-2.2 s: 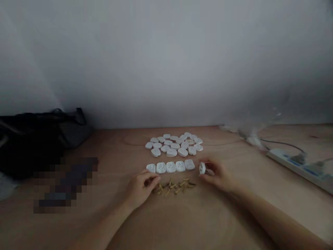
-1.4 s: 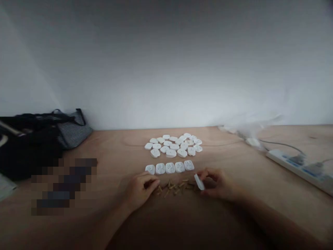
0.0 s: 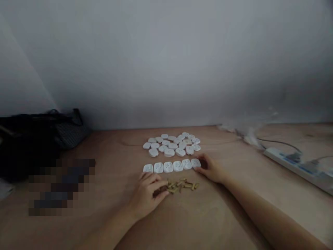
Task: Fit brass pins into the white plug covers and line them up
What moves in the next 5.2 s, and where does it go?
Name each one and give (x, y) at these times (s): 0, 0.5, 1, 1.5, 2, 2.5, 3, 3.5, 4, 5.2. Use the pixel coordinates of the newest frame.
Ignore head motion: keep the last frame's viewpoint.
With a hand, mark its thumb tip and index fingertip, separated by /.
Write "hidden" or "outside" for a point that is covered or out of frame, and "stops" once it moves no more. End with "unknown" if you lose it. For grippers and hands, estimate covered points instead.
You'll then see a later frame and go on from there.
white plug cover: (148, 169) (148, 169) (148, 169) (148, 170) (172, 180) (176, 180) (175, 180) (174, 181) stops
pile of brass pins: (180, 186) (175, 188) (173, 189) (164, 189) stops
brass pin: hidden hidden hidden hidden hidden hidden (158, 187) (169, 182) (170, 182) (172, 184)
left hand: (168, 191)/(168, 186) (170, 211)/(175, 184) (167, 201)/(173, 181) (147, 174)/(151, 165) (171, 189)/(171, 169) (155, 196)/(158, 182) (158, 185)/(157, 189) (166, 183)/(169, 184) (168, 185)/(171, 186) (154, 182)/(154, 184)
right hand: (196, 168)/(198, 161) (194, 214)/(181, 183) (193, 211)/(181, 182) (191, 197)/(184, 179) (173, 197)/(170, 172) (179, 191)/(175, 175) (177, 191)/(175, 174) (177, 193)/(174, 175) (177, 193)/(174, 175) (176, 196)/(174, 178)

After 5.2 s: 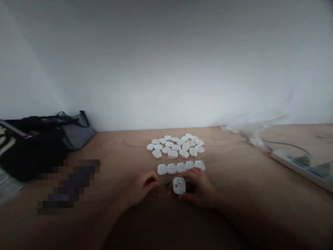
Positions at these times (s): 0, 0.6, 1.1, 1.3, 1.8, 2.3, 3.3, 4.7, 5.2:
white plug cover: (179, 185) (179, 188) (179, 186) (179, 186) (178, 187) (179, 187) (178, 187) (184, 175) (158, 164)
white plug cover: (162, 169) (162, 169) (162, 169) (162, 169) (162, 169) (162, 169) (162, 169) (162, 169) (164, 176)
brass pin: (159, 183) (176, 181) (179, 183) (179, 182) (178, 183) (178, 184) hidden hidden hidden
brass pin: hidden hidden hidden hidden hidden (189, 184) (183, 187) hidden hidden
left hand: (159, 183)/(159, 186) (173, 182)/(177, 185) (178, 186)/(180, 181) (182, 199)/(177, 173) (181, 198)/(181, 177) (180, 199)/(180, 177) (179, 199)/(179, 178) (177, 192)/(172, 169) (174, 194)/(175, 184)
right hand: (181, 198)/(178, 180) (180, 201)/(178, 181) (179, 200)/(177, 180) (181, 199)/(179, 180) (185, 200)/(184, 176) (193, 182)/(194, 183) (184, 188)/(183, 188) (184, 185)/(184, 171) (158, 170)/(161, 160)

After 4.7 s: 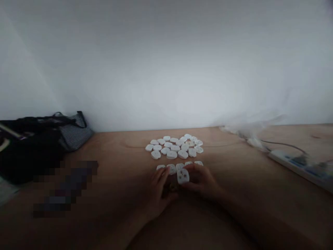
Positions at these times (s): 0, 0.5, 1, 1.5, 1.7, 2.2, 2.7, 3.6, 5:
white plug cover: (183, 176) (157, 165) (151, 171) stops
white plug cover: (161, 167) (164, 178) (166, 180) (167, 184) (168, 182) (170, 183) (172, 185) (177, 186) (184, 185)
left hand: (177, 194)/(171, 170) (174, 196)/(174, 185) (165, 185)/(170, 182) (164, 186)/(172, 177) (166, 186)/(171, 174) (171, 189)/(176, 179) (177, 198)/(175, 177) (183, 196)/(177, 176) (169, 187)/(170, 190)
right hand: (183, 186)/(184, 172) (157, 172)/(160, 161) (172, 171)/(173, 167) (185, 190)/(180, 187) (186, 190)/(184, 189) (184, 188)/(183, 188) (186, 181)/(181, 182) (180, 197)/(178, 175) (185, 198)/(183, 179)

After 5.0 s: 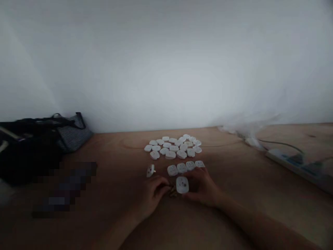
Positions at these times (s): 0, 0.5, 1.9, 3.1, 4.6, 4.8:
white plug cover: (182, 185) (180, 190) (178, 195) (180, 191) (173, 166) (164, 168)
left hand: (168, 186)/(169, 189) (174, 185)/(176, 188) (176, 183)/(174, 188) (174, 189)/(176, 191) (183, 218)/(190, 202) (182, 220)/(189, 205)
right hand: (184, 197)/(182, 179) (182, 202)/(177, 184) (180, 208)/(175, 186) (182, 207)/(178, 185) (175, 171)/(173, 161) (165, 174)/(164, 165)

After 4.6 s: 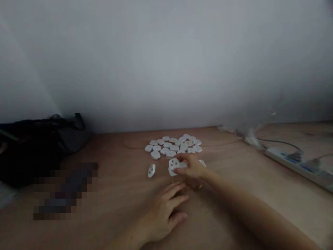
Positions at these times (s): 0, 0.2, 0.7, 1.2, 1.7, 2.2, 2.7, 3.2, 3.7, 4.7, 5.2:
white plug cover: (174, 165) (165, 167) (161, 168) stops
white plug cover: (172, 172) (172, 172) (172, 172) (181, 169) (187, 188) (184, 183) (183, 185) (183, 185) (181, 185) (184, 178) (181, 186)
left hand: (185, 215)/(191, 200) (184, 218)/(190, 203) (179, 204)/(183, 197) (176, 195)/(178, 190) (173, 192)/(174, 191) (172, 188)/(172, 191) (174, 185)/(178, 188) (175, 186)/(179, 188) (175, 181)/(177, 182) (177, 193)/(176, 197) (171, 180)/(172, 178)
right hand: (176, 170)/(174, 160) (166, 173)/(165, 164) (168, 179)/(167, 161) (179, 179)/(179, 166) (189, 204)/(182, 180) (184, 197)/(182, 178) (182, 200)/(181, 181) (181, 198)/(180, 180) (179, 202)/(178, 178) (185, 188)/(184, 171) (183, 197)/(178, 179)

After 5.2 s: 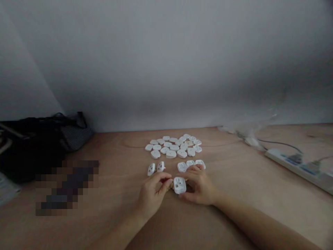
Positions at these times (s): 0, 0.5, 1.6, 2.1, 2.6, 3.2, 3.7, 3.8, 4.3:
brass pin: hidden hidden hidden hidden hidden hidden (185, 180) (185, 179) (181, 186)
left hand: (169, 179)/(171, 177) (175, 183)/(179, 180) (169, 190)/(170, 190) (172, 186)/(173, 189) (182, 199)/(181, 176) (177, 197)/(177, 179) (180, 199)/(179, 181) stops
right hand: (182, 196)/(176, 178) (180, 203)/(175, 181) (183, 192)/(181, 175) (183, 193)/(180, 176) (180, 204)/(178, 178) (188, 184)/(190, 184) (189, 177)/(184, 178) (188, 177)/(185, 176) (184, 186)/(180, 187)

